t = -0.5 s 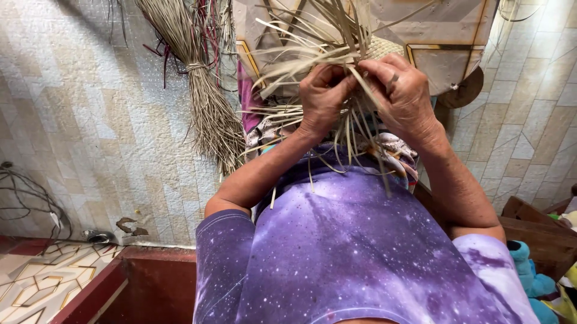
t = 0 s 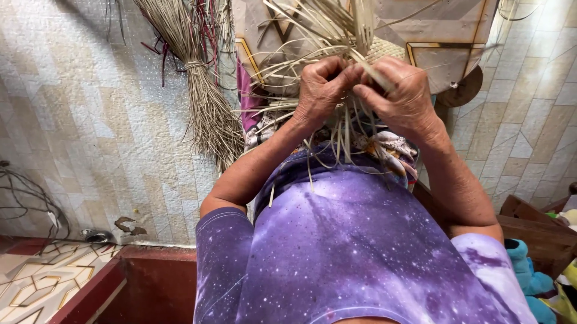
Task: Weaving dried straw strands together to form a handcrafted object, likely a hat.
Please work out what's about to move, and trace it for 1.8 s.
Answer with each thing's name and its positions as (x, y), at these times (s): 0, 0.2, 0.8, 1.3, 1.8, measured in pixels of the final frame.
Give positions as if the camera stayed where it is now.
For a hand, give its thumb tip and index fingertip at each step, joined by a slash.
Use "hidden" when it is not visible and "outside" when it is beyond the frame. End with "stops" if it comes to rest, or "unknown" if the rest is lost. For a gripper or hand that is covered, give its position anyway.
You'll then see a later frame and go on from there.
partly woven straw piece with loose strands: (361, 56) (366, 63) (363, 67) stops
left hand: (360, 69)/(345, 84) (360, 66)/(354, 74) (352, 81)/(354, 83) (345, 95)/(346, 97) (350, 96)/(357, 91)
right hand: (356, 87)/(365, 87) (367, 155)/(359, 144) (356, 140)/(349, 118) (419, 177)/(393, 148) (382, 107)/(388, 41)

